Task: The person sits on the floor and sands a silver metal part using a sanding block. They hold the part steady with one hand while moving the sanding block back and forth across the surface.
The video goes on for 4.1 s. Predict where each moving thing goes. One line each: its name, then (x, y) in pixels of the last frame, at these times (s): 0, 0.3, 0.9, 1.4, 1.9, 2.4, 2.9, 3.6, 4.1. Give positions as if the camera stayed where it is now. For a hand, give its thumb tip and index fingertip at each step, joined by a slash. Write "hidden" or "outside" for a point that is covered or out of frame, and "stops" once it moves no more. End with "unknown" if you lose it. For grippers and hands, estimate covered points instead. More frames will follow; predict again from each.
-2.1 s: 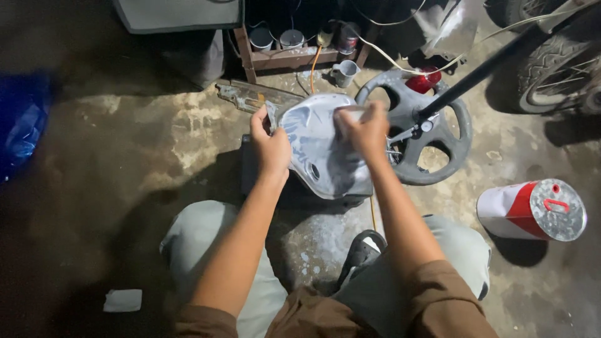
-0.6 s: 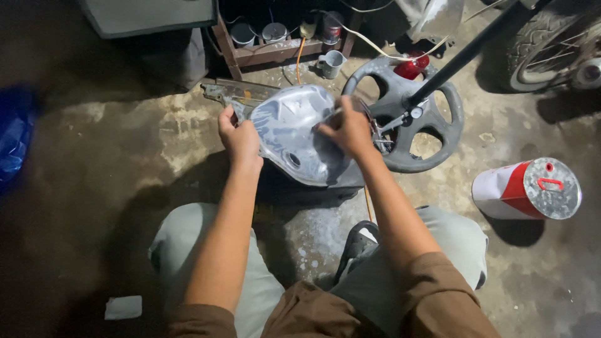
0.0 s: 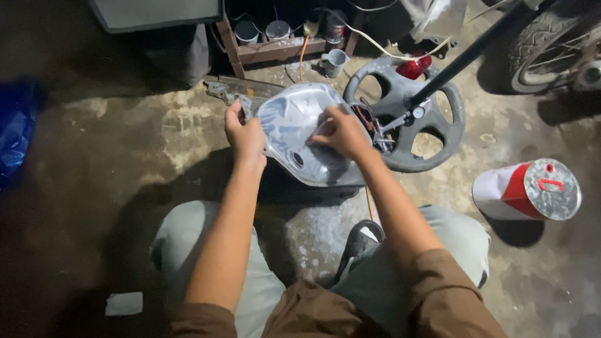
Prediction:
small sanding block: (324, 128) (322, 132) (346, 121) (320, 134) (337, 120) (327, 127) (318, 131) (324, 128) (341, 125)
right hand: (308, 143)/(323, 120) (310, 150)/(322, 128) (331, 133)/(347, 113) (313, 151)/(313, 133) (326, 119)/(339, 112) (317, 120)/(326, 119) (314, 123)/(319, 119) (317, 120)/(316, 117) (342, 117)/(345, 111)

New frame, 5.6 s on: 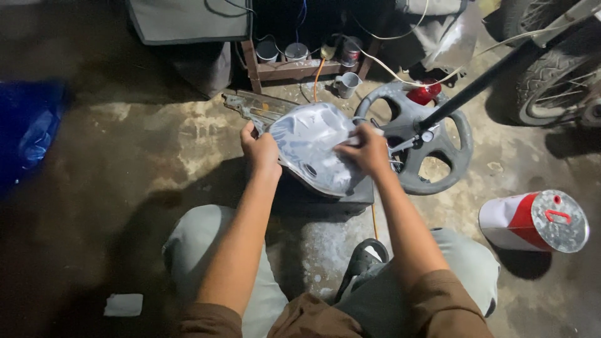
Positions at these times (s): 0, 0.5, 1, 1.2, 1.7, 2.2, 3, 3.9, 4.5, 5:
small sanding block: (355, 140) (348, 143) (354, 141) (349, 144) (360, 136) (338, 140) (331, 139) (328, 149) (339, 156) (348, 156)
left hand: (266, 136)/(251, 121) (265, 134)/(251, 119) (267, 133)/(252, 117) (266, 132)/(251, 115) (265, 134)/(251, 120) (270, 131)/(255, 113) (271, 135)/(258, 118) (277, 136)/(264, 116) (277, 137)/(265, 113) (276, 134)/(264, 110)
right hand: (334, 150)/(351, 135) (326, 151)/(342, 137) (335, 153)/(350, 136) (329, 157)/(345, 141) (340, 142)/(360, 131) (317, 149)/(338, 135) (308, 140)/(333, 138) (304, 152)/(327, 147) (319, 159)/(341, 152) (334, 165)/(357, 153)

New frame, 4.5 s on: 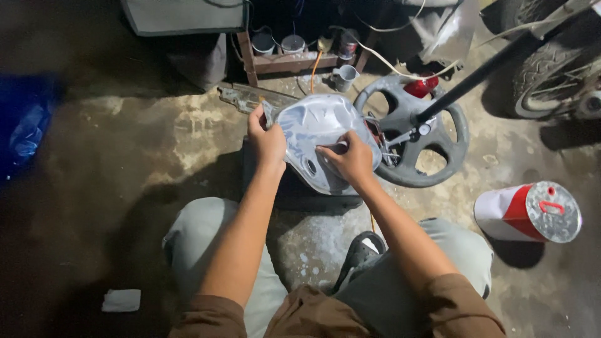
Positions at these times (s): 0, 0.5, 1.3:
small sanding block: (338, 147) (347, 148) (358, 137)
right hand: (318, 151)/(340, 144) (333, 157)/(356, 145) (338, 139)/(362, 138)

